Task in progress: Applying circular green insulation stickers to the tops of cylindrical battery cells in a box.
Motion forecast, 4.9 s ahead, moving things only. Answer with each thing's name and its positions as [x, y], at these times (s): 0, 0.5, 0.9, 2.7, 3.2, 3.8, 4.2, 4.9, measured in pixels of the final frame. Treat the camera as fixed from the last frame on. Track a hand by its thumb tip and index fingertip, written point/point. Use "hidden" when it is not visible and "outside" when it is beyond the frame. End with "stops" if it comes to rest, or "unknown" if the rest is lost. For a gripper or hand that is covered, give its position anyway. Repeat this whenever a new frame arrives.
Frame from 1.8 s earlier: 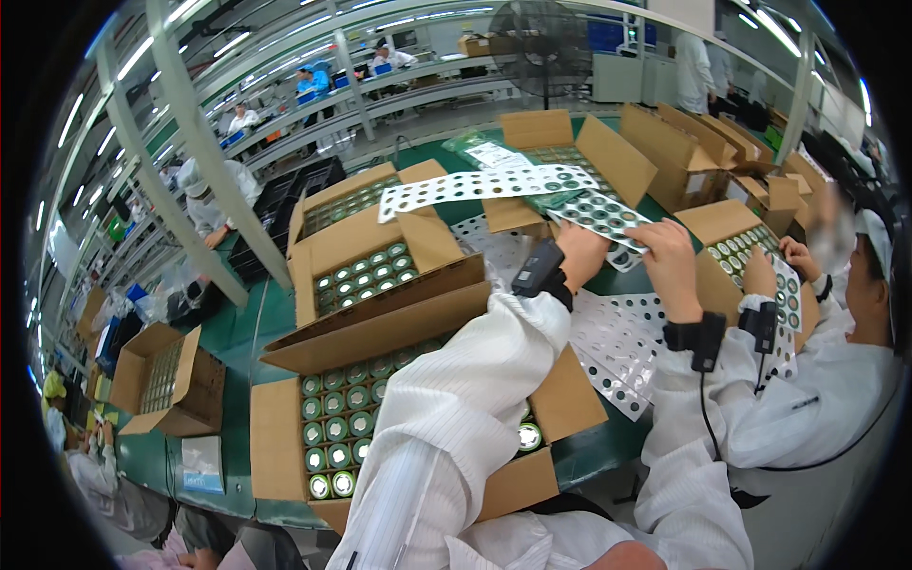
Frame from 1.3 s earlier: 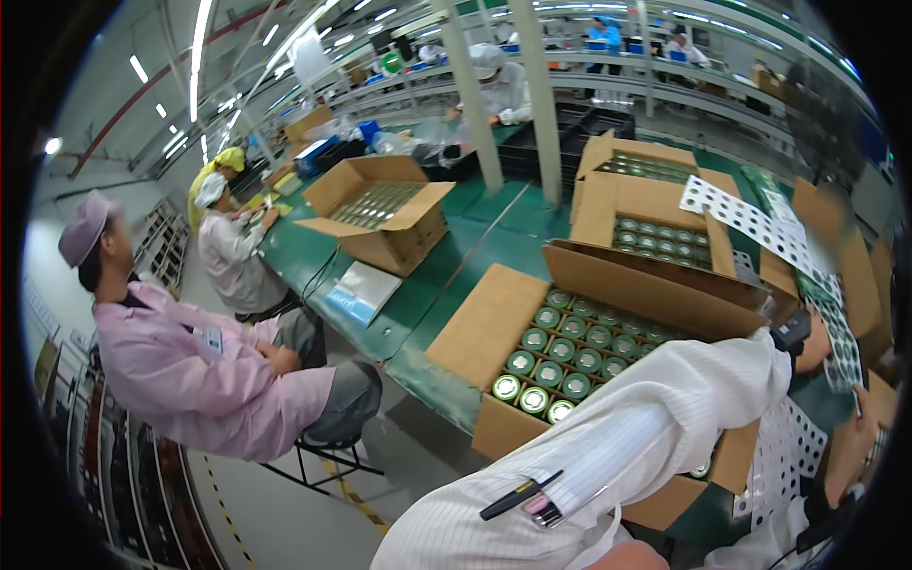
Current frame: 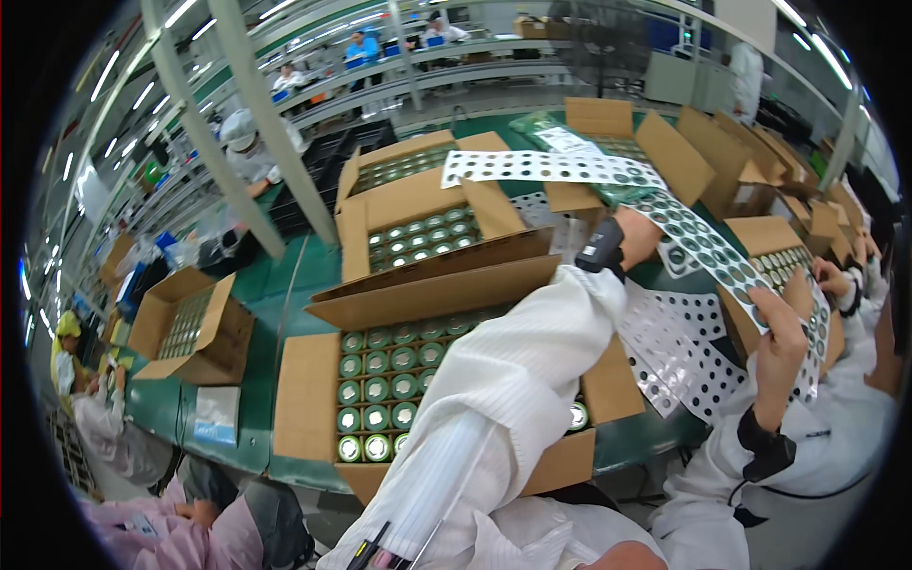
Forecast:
white sheet of green ring stickers: [695, 242] [697, 251] [727, 279] [722, 517] outside [252, 502] [355, 434] [379, 430]
second white sheet of green ring stickers: hidden hidden [645, 208] [633, 240] stops
green ring sticker: hidden hidden hidden hidden hidden [239, 457] [377, 357] [402, 369]
green ring sticker: hidden hidden hidden hidden hidden [272, 470] [406, 361] [430, 377]
green ring sticker: hidden hidden hidden hidden hidden [203, 454] [339, 354] [369, 360]
left hand: [659, 228]/[669, 214] [634, 221]/[647, 208] [622, 226]/[625, 198] [636, 289]/[627, 276] [428, 563]/[457, 532] [216, 477]/[219, 458] [344, 381]/[353, 364] [378, 363]/[390, 372]
right hand: [772, 332]/[760, 292] [777, 343]/[770, 308] [812, 400]/[822, 364] [788, 520]/[799, 524] outside [454, 462]/[470, 450] [474, 460]/[491, 460] [414, 364]/[402, 346]

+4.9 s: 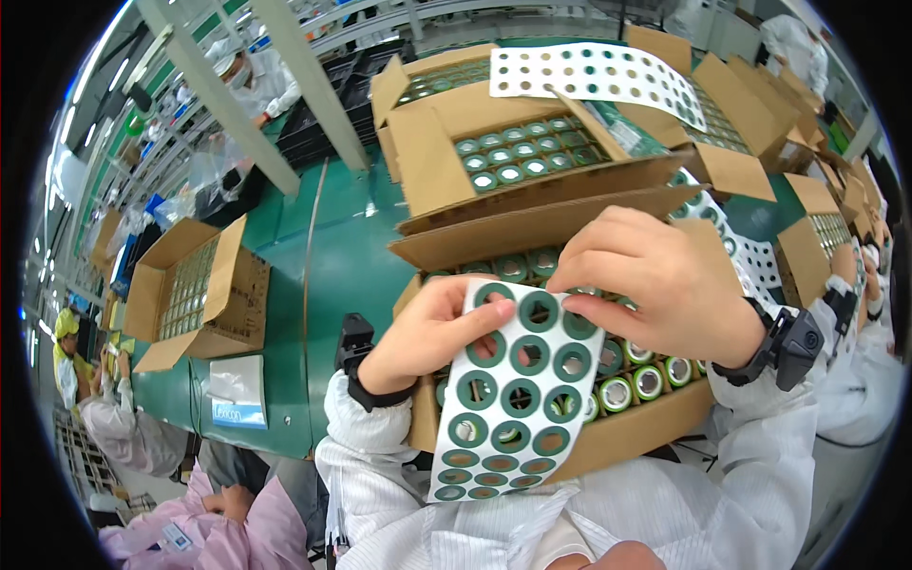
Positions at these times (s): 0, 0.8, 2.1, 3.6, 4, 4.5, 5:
white sheet of green ring stickers: [513, 392] [521, 400] [490, 407] [514, 402] stops
green ring sticker: [537, 311] [544, 320] [747, 314] [640, 347] stops
green ring sticker: [580, 321] hidden [542, 338] [568, 340] stops
green ring sticker: [494, 301] [506, 314] [463, 322] [480, 325] stops
left hand: [512, 304]/[519, 315] [522, 320]/[523, 329] [481, 323]/[492, 327] [493, 327]/[507, 331] stops
right hand: [583, 307]/[576, 284] [568, 326]/[553, 306] [760, 300]/[757, 296] [652, 342]/[664, 336] [650, 341]/[663, 335] [648, 341]/[663, 336] [659, 354]/[660, 334]

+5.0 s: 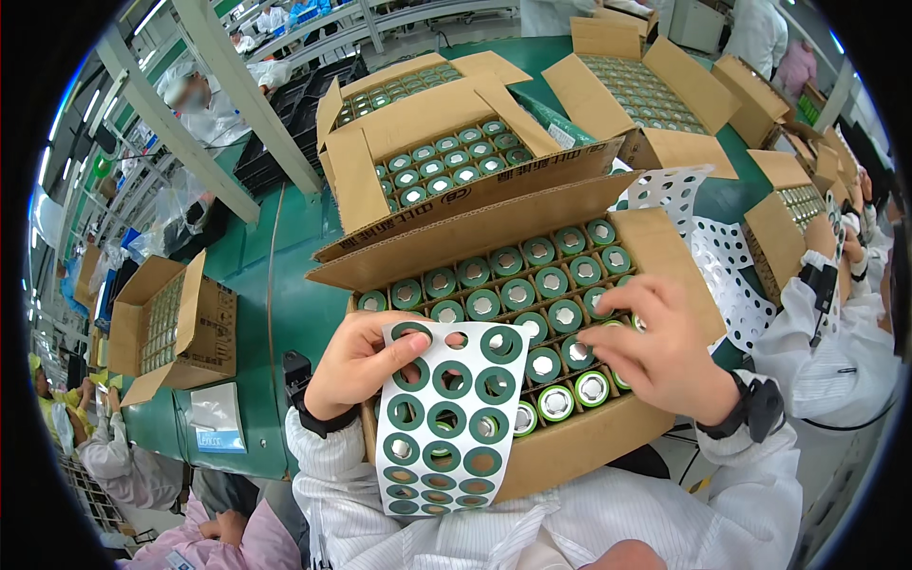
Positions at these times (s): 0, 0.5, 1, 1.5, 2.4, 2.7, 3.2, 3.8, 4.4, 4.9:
white sheet of green ring stickers: [447, 419] [445, 418] [386, 422] [366, 441] [375, 423] [379, 421] [381, 423] [362, 409] [362, 416] [385, 422]
empty white perforated backing strip: [665, 194] [665, 194] [665, 194] [665, 194] [655, 193] [683, 191] [727, 135] [837, 137] [717, 243] [716, 245]
green ring sticker: [500, 343] [495, 338] [390, 354] hidden hidden hidden hidden hidden hidden hidden
left hand: [425, 339]/[441, 340] [420, 333]/[436, 336] [333, 322]/[363, 344] [326, 330]/[348, 354] [323, 326]/[355, 343] [334, 320]/[353, 345] [338, 326]/[354, 349] [324, 322]/[345, 340] [323, 318]/[347, 342] [340, 335]/[365, 353]
right hand: [605, 354]/[603, 334] [636, 357]/[625, 334] [604, 333]/[592, 320] [703, 227]/[718, 205] [670, 209]/[666, 201] [705, 168]/[698, 166] [730, 136]/[725, 146] [795, 175]/[798, 157] [691, 250]/[682, 233] [556, 198]/[572, 154]

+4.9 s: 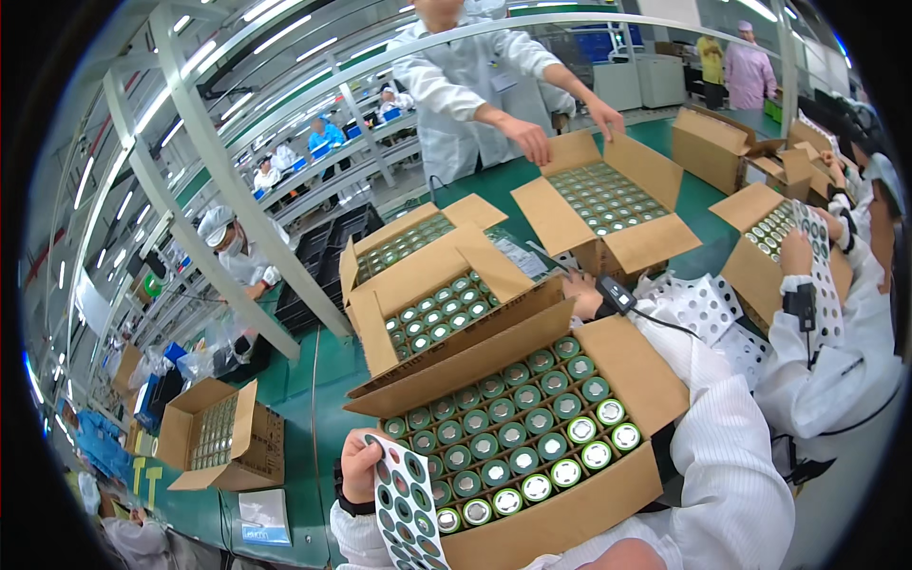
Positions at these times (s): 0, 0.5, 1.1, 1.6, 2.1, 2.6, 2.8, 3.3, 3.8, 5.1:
white sheet of green ring stickers: [408, 509] [434, 499] [427, 522] [431, 521] [436, 520] [429, 514] stops
green ring sticker: hidden [468, 438] [454, 479] [452, 483] [463, 483] [584, 413] [577, 424] stops
green ring sticker: hidden [409, 425] [413, 435] [416, 443] [414, 456] [401, 456] stops
left hand: [370, 444]/[391, 458] [417, 427]/[437, 432] [418, 447]/[443, 422] [430, 457]/[457, 422] [430, 463]/[447, 427] [411, 463]/[429, 430] [412, 465]/[430, 434] [414, 471]/[432, 444] stops
right hand: [553, 312]/[560, 268] [671, 299]/[670, 296] [484, 455]/[473, 445] [493, 460]/[468, 453] [497, 483]/[486, 474] [604, 403]/[611, 399] [596, 415]/[604, 408] stops

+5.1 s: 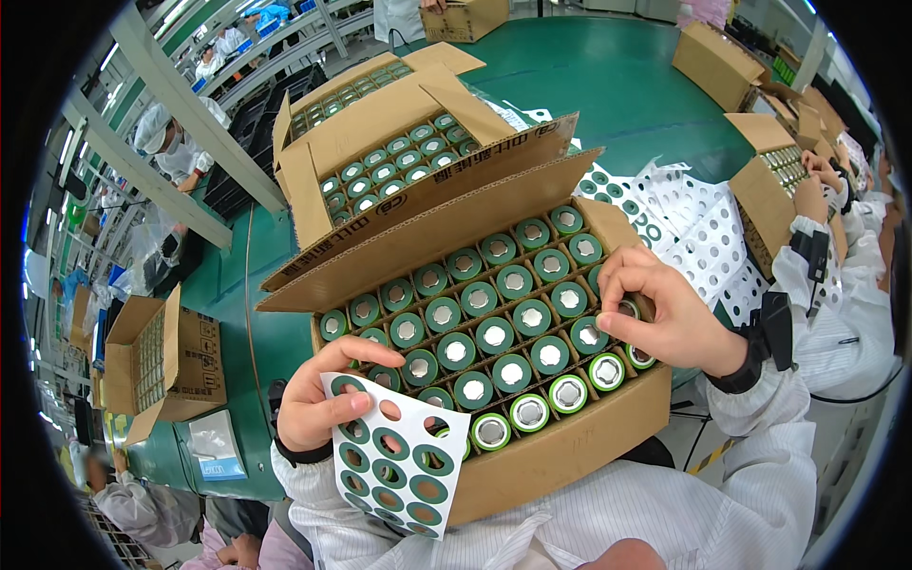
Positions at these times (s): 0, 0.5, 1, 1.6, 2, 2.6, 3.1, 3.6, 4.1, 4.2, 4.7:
white sheet of green ring stickers: [395, 457] [394, 458] [394, 458] [388, 457] [397, 450] [417, 443] [425, 447] [423, 445] [418, 450] stops
green ring sticker: [349, 388] [349, 389] [351, 385] [342, 379] [356, 369] [403, 334] [411, 356] [394, 355] [590, 281] [626, 265] [656, 298]
left hand: [365, 399]/[386, 356] [365, 398]/[385, 353] [366, 395]/[386, 350] [358, 390]/[372, 339] [374, 381]/[384, 328] [385, 362]/[413, 342] [408, 368]/[432, 349] [388, 360]/[412, 366] [373, 369]/[403, 363] [376, 372]/[406, 369] [364, 391]/[393, 393]
right hand: [605, 323]/[619, 318] [605, 324]/[619, 319] [606, 323]/[614, 319] [603, 368]/[598, 330] [498, 418]/[479, 369] [495, 366]/[483, 344] [440, 356]/[412, 341] [434, 373]/[425, 356] [573, 332]/[573, 320] [633, 280]/[645, 271] [635, 306]/[651, 306]

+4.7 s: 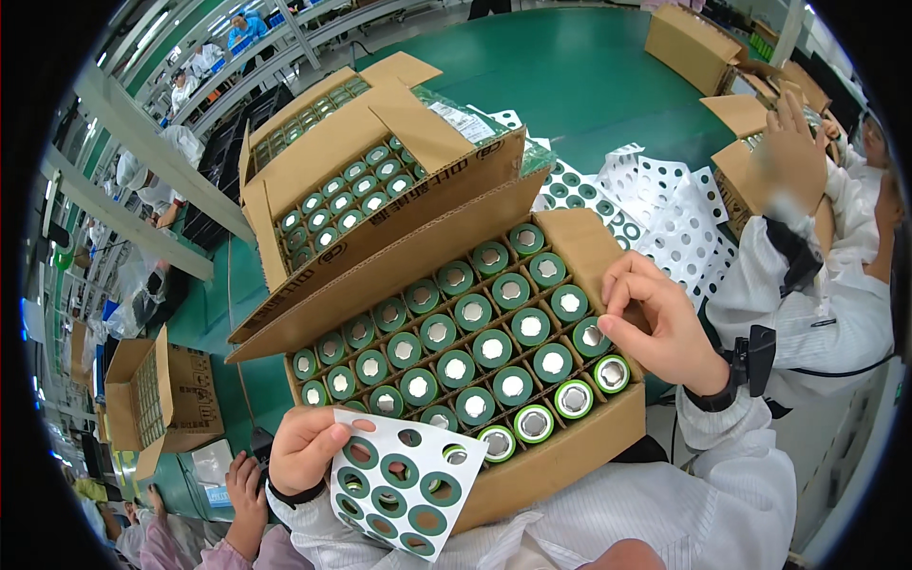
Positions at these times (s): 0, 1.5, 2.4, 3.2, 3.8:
green ring sticker: [627, 313] hidden [590, 340] stops
left hand: [337, 427]/[366, 426] [339, 429]/[366, 427] [353, 425]/[384, 421] stops
right hand: [605, 323]/[621, 323] [617, 340]/[621, 322] [552, 267]/[540, 260] [546, 258]/[541, 255] [564, 244]/[572, 230]

